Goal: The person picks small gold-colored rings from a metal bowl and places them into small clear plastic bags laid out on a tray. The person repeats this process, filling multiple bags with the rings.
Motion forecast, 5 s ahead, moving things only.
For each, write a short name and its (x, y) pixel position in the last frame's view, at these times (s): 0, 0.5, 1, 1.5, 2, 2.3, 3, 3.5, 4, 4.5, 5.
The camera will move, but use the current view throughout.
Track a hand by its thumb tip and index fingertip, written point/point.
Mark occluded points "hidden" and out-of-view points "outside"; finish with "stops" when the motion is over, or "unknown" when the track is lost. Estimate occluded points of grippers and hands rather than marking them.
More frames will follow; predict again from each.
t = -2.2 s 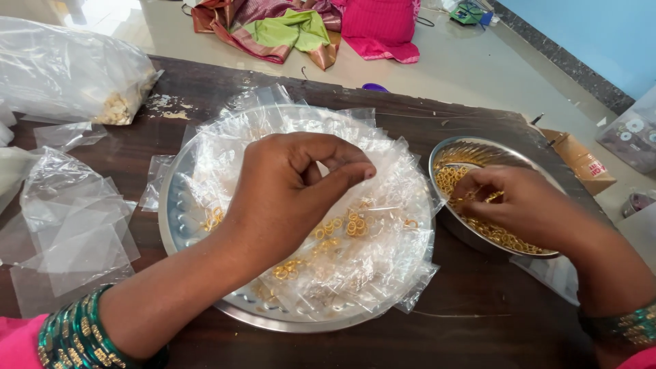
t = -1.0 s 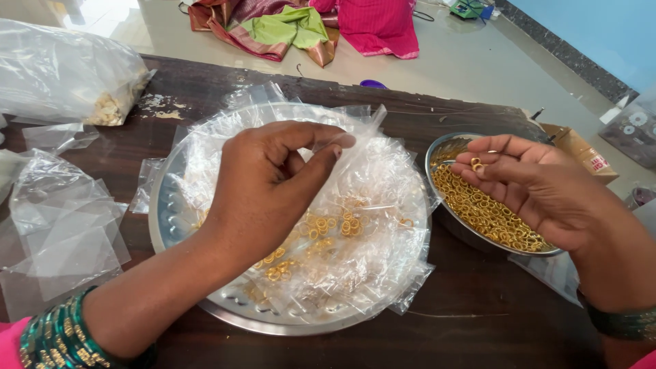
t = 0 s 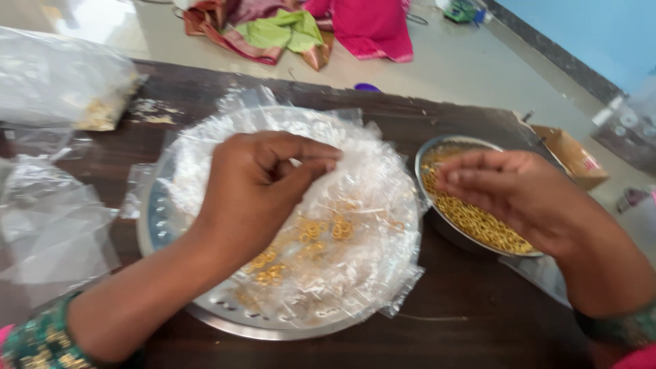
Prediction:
small clear plastic bag: (351, 166) (349, 185) (355, 181) (352, 185) (349, 183) (349, 181) (338, 179) (328, 168) (350, 138) (314, 273) (314, 269)
bunch of small gold rings: (452, 161) (434, 145) (410, 125) (384, 144) (373, 134) (372, 132) (317, 194) (328, 186) (347, 160) hidden hidden
left hand: (325, 165)/(332, 155) (338, 183)/(330, 186) (340, 192)/(338, 183) (334, 182)/(338, 179) (333, 178)/(338, 175) (329, 173)/(336, 168) (324, 167)/(332, 164) (314, 139)/(326, 149) (319, 148)/(325, 150) (284, 101)/(292, 77) (94, 104)/(68, 105)
right hand: (461, 168)/(448, 165) (478, 186)/(470, 184) (391, 147)/(380, 148) (365, 176)/(377, 172) (364, 155)/(362, 155) (358, 161)/(363, 156) (353, 157)/(358, 158) (361, 170)/(349, 147) (401, 120)/(397, 115) (357, 283)/(342, 248) (377, 238)/(369, 225)

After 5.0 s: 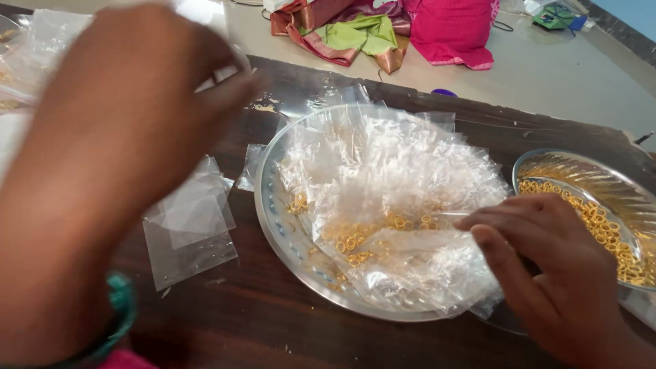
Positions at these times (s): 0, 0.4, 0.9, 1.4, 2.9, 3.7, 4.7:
small clear plastic bag: (193, 200) (185, 195) (508, 146) (536, 171) (549, 159) (517, 170) (509, 193)
left hand: (260, 85)/(236, 86) (182, 158)/(170, 150) (435, 119)/(433, 125) (504, 166)/(505, 173) (498, 170)/(501, 169) (480, 183)/(483, 179) (469, 188)/(465, 180)
right hand: (484, 230)/(473, 217) (491, 229)/(483, 220) (514, 223)/(512, 186) (520, 209)/(529, 176) (564, 195)/(573, 194) (565, 203)/(562, 172) (550, 221)/(548, 206)

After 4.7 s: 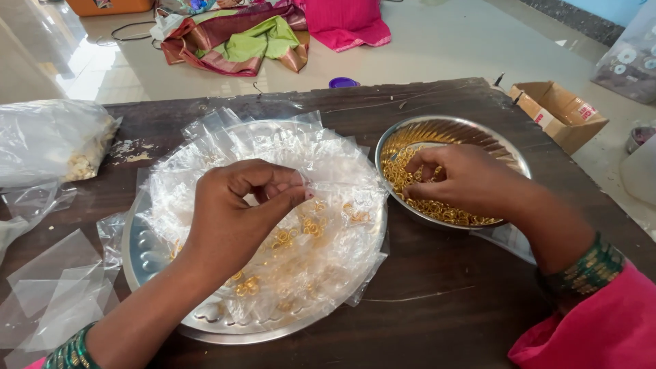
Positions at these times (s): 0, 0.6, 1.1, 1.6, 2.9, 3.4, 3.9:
small clear plastic bag: (340, 191) (335, 184) (336, 181) stops
bunch of small gold rings: hidden (448, 131) (438, 147) (415, 160) hidden hidden hidden
left hand: (304, 197)/(302, 189) (301, 189)/(300, 182) (303, 189)/(299, 181) (303, 189)/(304, 177) stops
right hand: (411, 193)/(412, 178) (450, 119)/(443, 127) (449, 146)/(426, 133) (426, 144)/(403, 144) (429, 188)/(422, 186) (425, 196)/(418, 190) (433, 162)/(427, 156)

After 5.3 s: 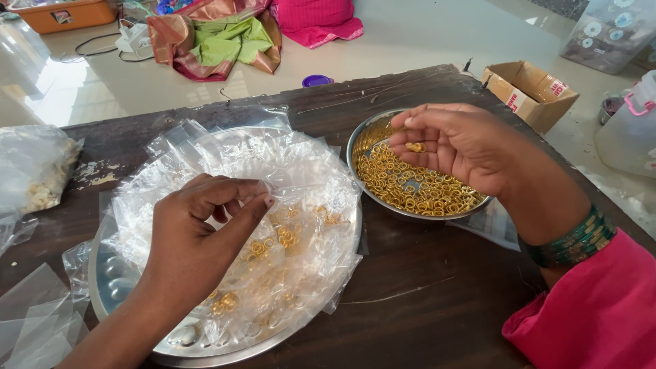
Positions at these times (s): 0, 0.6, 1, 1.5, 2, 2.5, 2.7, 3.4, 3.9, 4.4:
small clear plastic bag: (302, 191) (306, 189) (306, 188) (303, 189) (307, 190) (296, 192) (289, 191) (289, 197) (297, 195) (291, 189)
bunch of small gold rings: (414, 148) hidden hidden hidden hidden hidden hidden hidden hidden (294, 138)
left hand: (265, 204)/(265, 189) (265, 203)/(268, 188) (264, 203)/(267, 188) (264, 203)/(268, 189) (263, 204)/(268, 190) (259, 200)/(258, 198) (256, 198)/(255, 196) (259, 207)/(262, 206) stops
right hand: (415, 115)/(401, 125) (397, 189)/(386, 177) (398, 187)/(397, 179) (415, 186)/(414, 178) (415, 157)/(416, 156) (483, 90)/(477, 98) (463, 94)/(468, 111) (385, 181)/(416, 180) (367, 155)/(386, 167) (290, 165)/(289, 164)

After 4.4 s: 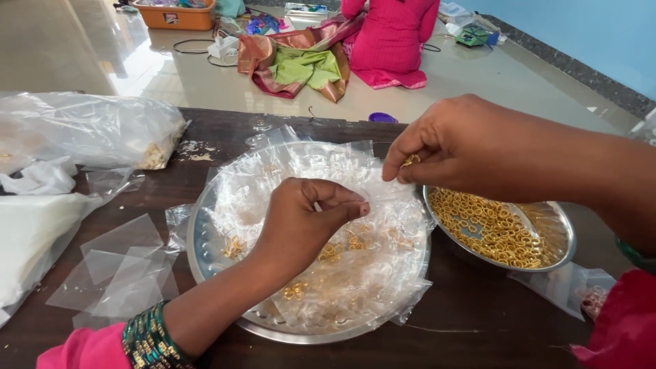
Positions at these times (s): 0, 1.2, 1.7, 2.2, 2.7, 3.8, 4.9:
small clear plastic bag: (392, 203) (392, 188) (391, 188) (377, 195) (372, 204) stops
bunch of small gold rings: (411, 161) (398, 200) (389, 208) (370, 212) (366, 220) (365, 222) (374, 220)
left hand: (362, 210)/(362, 210) (365, 218)/(364, 216) (359, 209)/(362, 193) (358, 199)/(359, 195) (356, 207)/(358, 202) stops
right hand: (405, 181)/(397, 181) (406, 172)/(409, 176) (418, 184)/(416, 188) (462, 203)/(467, 202) (468, 230)/(469, 228) (475, 224)/(471, 219) (402, 199)/(395, 184)

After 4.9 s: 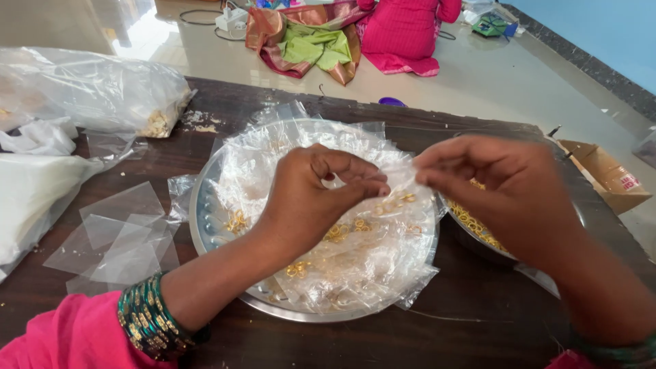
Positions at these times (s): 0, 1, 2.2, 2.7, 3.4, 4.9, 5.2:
small clear plastic bag: (398, 184) (348, 258) (348, 246) stops
bunch of small gold rings: (395, 203) (339, 253) hidden hidden hidden hidden hidden
small clear plastic bag: (115, 271) (115, 271) (103, 292) (105, 291) (105, 299) (119, 259) (123, 255)
left hand: (380, 191)/(381, 184) (336, 145)/(335, 144) (126, 293)/(118, 278) (120, 289)/(113, 278) (112, 297)/(118, 271) (111, 278)/(120, 250) (166, 280)/(102, 246)
right hand: (427, 182)/(420, 167) (387, 250)/(366, 242) (502, 185)/(489, 172) (495, 193)/(477, 183) (489, 200)/(471, 191) (482, 203)/(464, 195) (481, 204)/(462, 197)

